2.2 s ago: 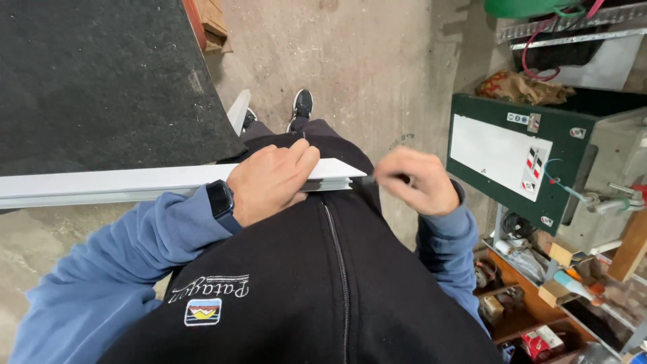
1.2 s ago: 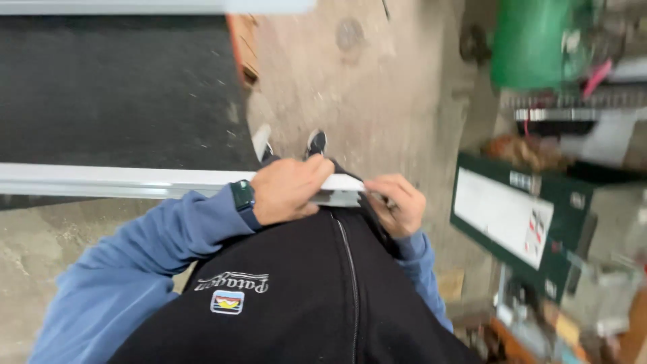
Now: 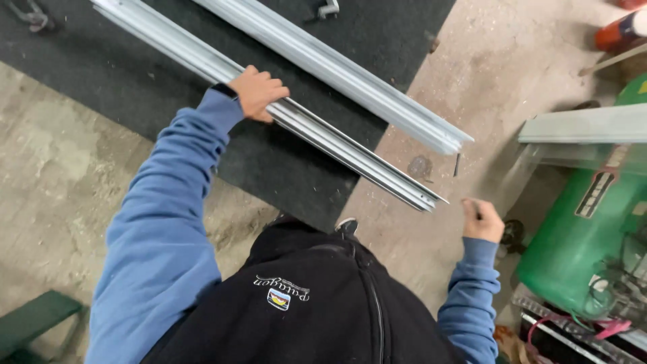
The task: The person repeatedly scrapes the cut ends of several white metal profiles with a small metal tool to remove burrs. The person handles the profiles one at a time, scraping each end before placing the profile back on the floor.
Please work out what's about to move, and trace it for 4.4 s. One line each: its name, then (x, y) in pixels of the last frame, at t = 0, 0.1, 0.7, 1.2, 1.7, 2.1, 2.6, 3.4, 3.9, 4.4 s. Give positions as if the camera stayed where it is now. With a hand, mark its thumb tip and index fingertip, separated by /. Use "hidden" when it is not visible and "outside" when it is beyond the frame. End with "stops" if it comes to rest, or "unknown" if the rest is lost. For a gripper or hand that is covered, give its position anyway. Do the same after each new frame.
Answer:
white metal profile: (275, 108) (284, 99) (296, 82) stops
white metal profile: (318, 63) (318, 63) (332, 63) (214, 136) (220, 103) (228, 110) (239, 110) (244, 114) (236, 119) (239, 118)
small metal deburring tool: (475, 210) hidden hidden hidden (385, 247) (393, 247) (379, 230) (390, 226) (400, 210) (405, 205)
left hand: (270, 119)/(282, 97) (274, 109)/(287, 84) (290, 66)/(298, 32) (217, 139)/(228, 109) (356, 211)/(372, 190) (360, 202)/(377, 196) (371, 204)/(383, 199) (370, 204)/(379, 199) (369, 200)/(396, 187) (371, 200)/(392, 188)
right hand: (465, 204)/(466, 202) (443, 165)/(451, 154) (408, 135)/(437, 110) (338, 213)/(359, 190) (381, 252)/(387, 243) (392, 253)/(396, 248) (382, 235)/(383, 231) (394, 233)/(395, 227) (400, 215)/(406, 209) (404, 215)/(402, 196)

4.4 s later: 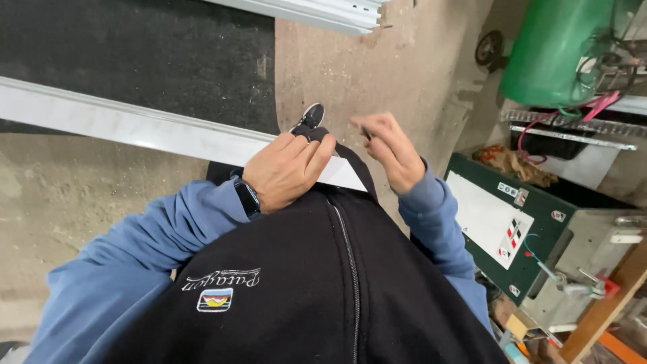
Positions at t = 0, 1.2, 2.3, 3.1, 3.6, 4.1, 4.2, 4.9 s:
white metal profile: (157, 129) (156, 133) (155, 157) (156, 149) stops
small metal deburring tool: (365, 131) (371, 169) (332, 188) (333, 172) (340, 177) (339, 169) (338, 167) (326, 182)
left hand: (314, 163)/(328, 132) (307, 168)/(322, 136) (272, 200)/(292, 164) (266, 198)/(289, 165) stops
right hand: (371, 144)/(354, 124) (353, 189)/(367, 174) (340, 192)/(340, 187) (334, 180)/(359, 191) (349, 180)/(382, 201) (334, 172)/(358, 181) (337, 172)/(357, 179) (331, 188)/(360, 204)

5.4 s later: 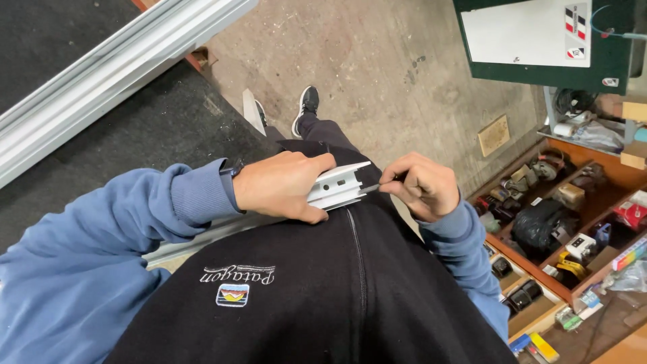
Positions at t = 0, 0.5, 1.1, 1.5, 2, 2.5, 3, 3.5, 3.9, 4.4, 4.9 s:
white metal profile: (217, 233) (217, 236) (217, 236) (217, 236) (223, 237) (223, 234) (251, 203) (247, 198) (245, 201) (236, 201) (241, 205)
small metal deburring tool: (371, 188) (370, 190) (380, 187) (367, 190) (370, 187) (407, 182) (374, 192) (370, 187) (389, 133) (373, 193) (382, 185)
left hand: (322, 218)/(329, 175) (322, 219)/(331, 176) (322, 218)/(328, 176) (324, 217)/(323, 176) (324, 219)/(322, 180) (324, 219)/(329, 178) (323, 214)/(345, 193) (320, 209)/(342, 192) (319, 209)/(340, 194) (324, 213)/(346, 179) (329, 213)/(332, 161)
right hand: (381, 187)/(420, 189) (374, 189)/(411, 195) (393, 187)/(427, 189) (377, 194)/(405, 191) (381, 194)/(416, 178) (420, 181)/(446, 181) (378, 197)/(395, 200) (374, 190)/(386, 212) (394, 161)/(402, 187) (382, 204)/(393, 212) (390, 204)/(401, 201)

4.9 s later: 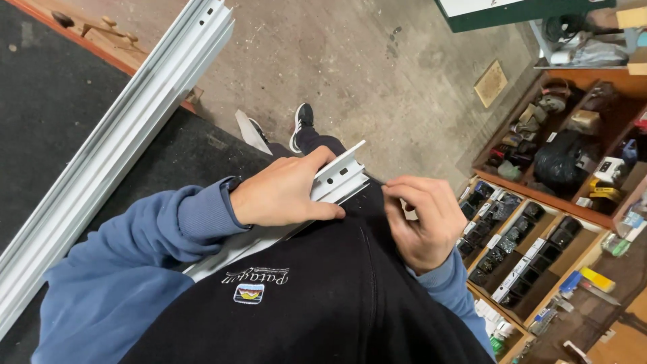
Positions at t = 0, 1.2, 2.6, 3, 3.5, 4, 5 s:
white metal profile: (263, 235) (269, 229) (247, 224) (249, 221) (248, 230) (250, 232) (252, 241)
small metal deburring tool: (376, 180) (368, 202) (343, 189) (359, 153) (410, 158) (398, 155) (394, 159)
left hand: (339, 218)/(328, 172) (329, 197)/(350, 184) (318, 186)/(342, 172) (321, 190)/(341, 177) (323, 195)/(342, 177) (330, 204)/(345, 185) (335, 212)/(316, 168)
right hand: (389, 193)/(395, 189) (371, 205)/(375, 202) (356, 183)/(358, 183) (367, 168)/(389, 180) (376, 149)/(398, 150) (394, 153)/(393, 148) (381, 155)/(371, 152)

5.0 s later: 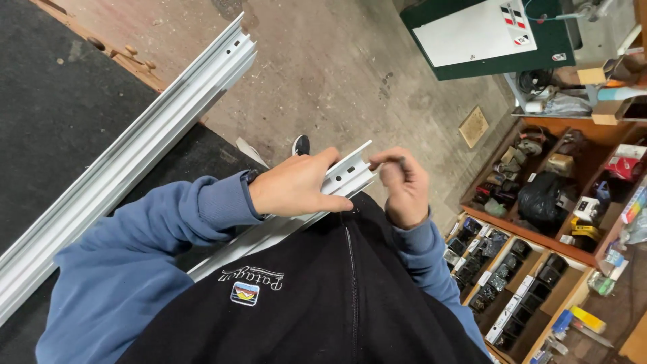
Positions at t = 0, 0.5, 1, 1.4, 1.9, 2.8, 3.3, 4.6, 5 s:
white metal profile: (268, 231) (268, 233) (264, 247) (241, 242) (202, 288) outside outside (208, 292) (223, 282)
small metal deburring tool: (400, 167) (401, 155) (401, 155) (376, 148) (343, 138) hidden hidden (378, 173) (378, 196)
left hand: (346, 208)/(330, 170) (346, 206)/(328, 169) (348, 206)/(333, 170) (335, 200)/(330, 184) (328, 198)/(320, 175) unknown
right hand: (389, 163)/(380, 159) (382, 156)/(376, 155) (385, 172)/(375, 159) (386, 145)/(363, 143) (335, 163)/(326, 157) (352, 86)/(337, 84) (283, 246)/(259, 235) (384, 173)/(377, 172) (385, 193)/(381, 194)

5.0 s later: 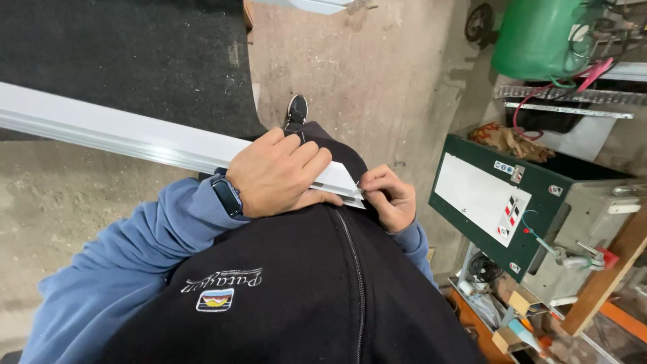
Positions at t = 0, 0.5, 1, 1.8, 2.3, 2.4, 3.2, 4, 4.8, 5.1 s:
white metal profile: (152, 139) (152, 134) (153, 135) (144, 134) (138, 133) (140, 136) (142, 136) (147, 146) (156, 139) (154, 141)
small metal deburring tool: (361, 188) (351, 172) (350, 170) (376, 166) (372, 166) (369, 181) (340, 166) (387, 186) (359, 187) (361, 188)
right hand: (369, 191)/(366, 188) (358, 175)/(354, 170) (361, 172)/(355, 167) (369, 176)/(363, 170) (383, 177)/(365, 161) (376, 184)/(365, 174) (357, 168)/(353, 161) (391, 197)/(377, 170) (367, 189)/(366, 182) (367, 189)/(372, 181)

